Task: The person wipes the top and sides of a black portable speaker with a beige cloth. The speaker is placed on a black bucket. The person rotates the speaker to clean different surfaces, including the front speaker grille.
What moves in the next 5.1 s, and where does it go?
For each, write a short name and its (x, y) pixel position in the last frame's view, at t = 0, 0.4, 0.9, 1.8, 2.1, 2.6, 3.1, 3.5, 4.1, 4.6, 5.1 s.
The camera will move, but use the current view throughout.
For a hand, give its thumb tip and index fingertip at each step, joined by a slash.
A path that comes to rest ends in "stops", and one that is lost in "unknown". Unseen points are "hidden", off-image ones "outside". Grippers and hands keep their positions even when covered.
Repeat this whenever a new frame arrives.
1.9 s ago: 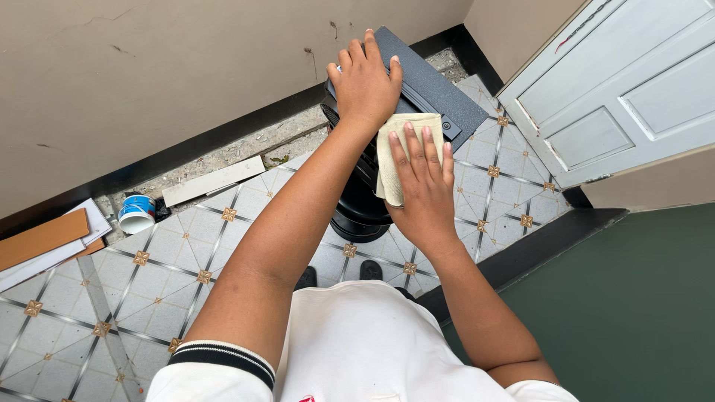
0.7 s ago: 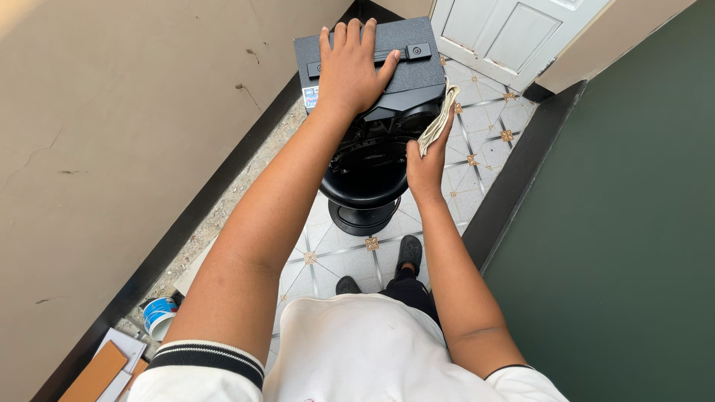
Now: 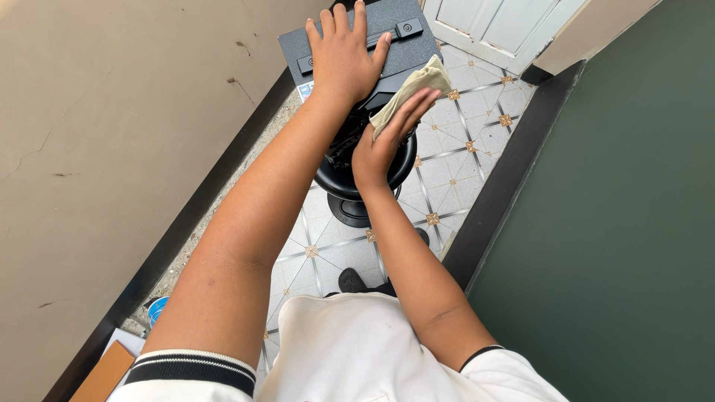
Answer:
black portable speaker: (364, 80) (365, 82) (368, 85) (367, 84) (366, 85) (362, 84) (363, 94) stops
beige cloth: (409, 94) (371, 142) (406, 128) (438, 105) (402, 101) (430, 91) (361, 140) (322, 143) (417, 108) (441, 119) (397, 146)
left hand: (385, 37)/(356, 1) (385, 41)/(358, 4) (387, 45)/(360, 7) (389, 46)/(360, 7) (388, 46)/(359, 7) (385, 47)/(355, 7) (390, 67)/(364, 15) (391, 70)/(368, 20) (393, 66)/(372, 15) (389, 60)/(365, 13) (387, 59)/(361, 13)
right hand: (378, 123)/(428, 91) (344, 160)/(386, 134) (378, 140)/(431, 126) (417, 116)/(463, 93) (367, 128)/(409, 94) (394, 118)/(446, 78) (335, 181)/(350, 128) (292, 195)/(293, 151) (388, 143)/(419, 93) (432, 120)/(441, 83) (371, 158)/(416, 131)

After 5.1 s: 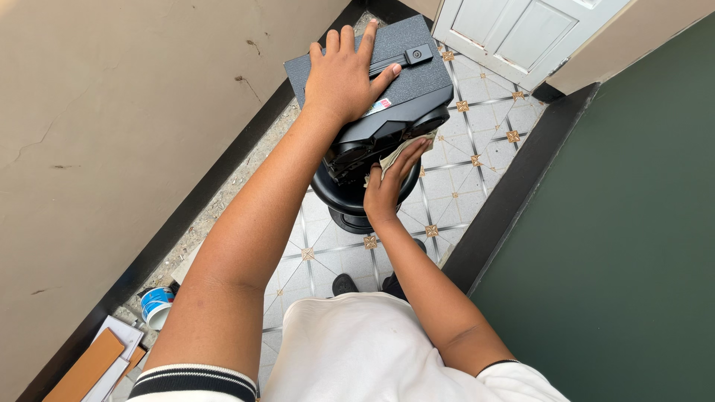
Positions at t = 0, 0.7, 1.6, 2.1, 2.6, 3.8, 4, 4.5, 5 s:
black portable speaker: (371, 100) (368, 106) (371, 116) (367, 118) (370, 117) (361, 133) (361, 136) stops
beige cloth: (402, 154) (384, 172) (440, 155) (435, 158) (432, 168) (375, 185) (396, 163) (360, 192) (350, 159)
left hand: (396, 68)/(371, 20) (391, 78)/(368, 30) (400, 80)/(375, 27) (385, 61)/(362, 15) (377, 39)/(339, 31) (375, 47)/(340, 44) (377, 50)/(341, 45) (371, 48)/(337, 43) (369, 47)/(336, 43)
right hand: (376, 165)/(422, 140) (369, 173)/(412, 163) (442, 165)/(434, 153) (433, 172)/(426, 161) (414, 185)/(447, 159) (357, 208)/(372, 179) (367, 186)/(396, 156) (341, 215)/(358, 184) (330, 190)/(352, 152)

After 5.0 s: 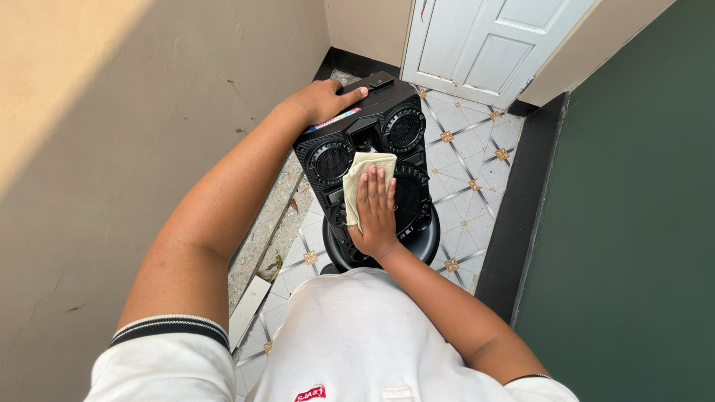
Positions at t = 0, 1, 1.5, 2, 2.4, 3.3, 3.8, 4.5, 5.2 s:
beige cloth: (366, 182) (384, 173) (422, 144) (388, 169) (405, 127) (401, 152) (339, 179) (334, 160) (383, 174)
right hand: (353, 214)/(367, 175) (363, 204)/(387, 166) (397, 168)/(436, 136) (369, 200)/(389, 161) (380, 159)/(415, 120) (377, 182)/(411, 146) (330, 219)/(337, 172) (322, 203)/(333, 154) (364, 206)/(388, 168)

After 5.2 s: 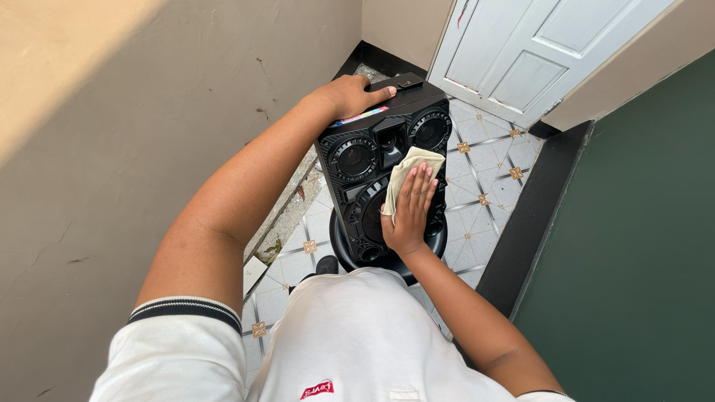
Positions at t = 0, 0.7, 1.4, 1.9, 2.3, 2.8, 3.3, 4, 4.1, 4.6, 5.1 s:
beige cloth: (410, 175) (391, 202) (382, 219) (387, 194) (382, 230) (383, 199) (384, 237) (395, 215) (410, 217) (432, 178) (435, 210)
right hand: (386, 204)/(416, 170) (372, 227)/(392, 194) (373, 246)/(381, 213) (371, 225)/(387, 190) (376, 257)/(380, 225) (366, 228)/(383, 194) (379, 263)/(381, 233) (378, 239)/(396, 207) (390, 239)/(413, 209) (404, 203)/(441, 173) (412, 231)/(445, 206)

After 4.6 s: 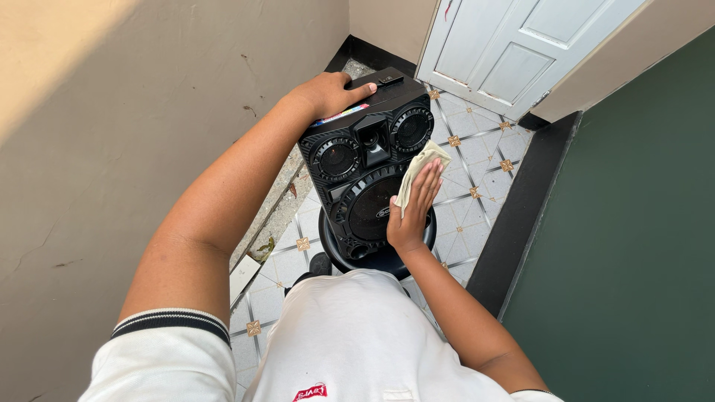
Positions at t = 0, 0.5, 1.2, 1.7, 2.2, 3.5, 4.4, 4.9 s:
black portable speaker: (371, 161) (370, 163) (368, 164) (367, 165) (365, 165) (362, 163) (354, 159) (352, 158)
beige cloth: (420, 171) (424, 203) (400, 214) (423, 176) (425, 220) (427, 194) (420, 190) (428, 152)
left hand: (375, 88)/(346, 89) (375, 88)/(345, 92) (373, 91)/(344, 94) (372, 91)/(342, 93) (367, 91)/(339, 95) (366, 93)/(336, 97) (371, 109)/(343, 94) (373, 119)/(346, 98)
right hand: (394, 197)/(429, 165) (402, 224)/(435, 198) (381, 237)/(401, 207) (405, 200)/(433, 166) (407, 235)/(437, 211) (424, 202)/(426, 180) (415, 188)/(412, 161) (432, 169)/(419, 152)

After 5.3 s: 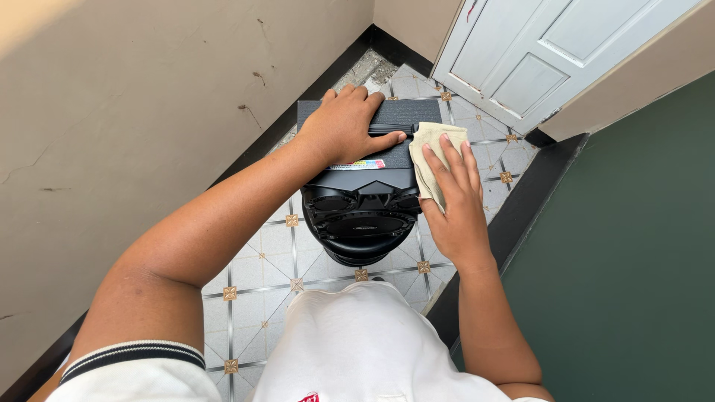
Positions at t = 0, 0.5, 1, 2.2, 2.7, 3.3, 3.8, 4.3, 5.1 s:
black portable speaker: (369, 168) (366, 167) (369, 168) (368, 169) (369, 162) (368, 152) (369, 142) (365, 144) (356, 133)
beige cloth: (437, 159) (422, 169) (411, 190) (441, 167) (445, 139) (408, 86) (402, 78) (401, 78) (408, 96)
left hand: (402, 140)/(377, 103) (402, 142)/(378, 106) (405, 141)/(379, 100) (403, 142)/(378, 103) (400, 138)/(376, 104) (394, 131)/(375, 87) (397, 124)/(371, 53) (391, 125)/(325, 71) (312, 91)/(288, 72)
right hand: (421, 198)/(422, 149) (399, 208)/(408, 160) (384, 225)/(395, 179) (430, 187)/(451, 147) (447, 155)/(439, 120) (424, 107)/(398, 78) (411, 93)/(395, 59) (410, 93)/(397, 62) (412, 124)/(399, 82)

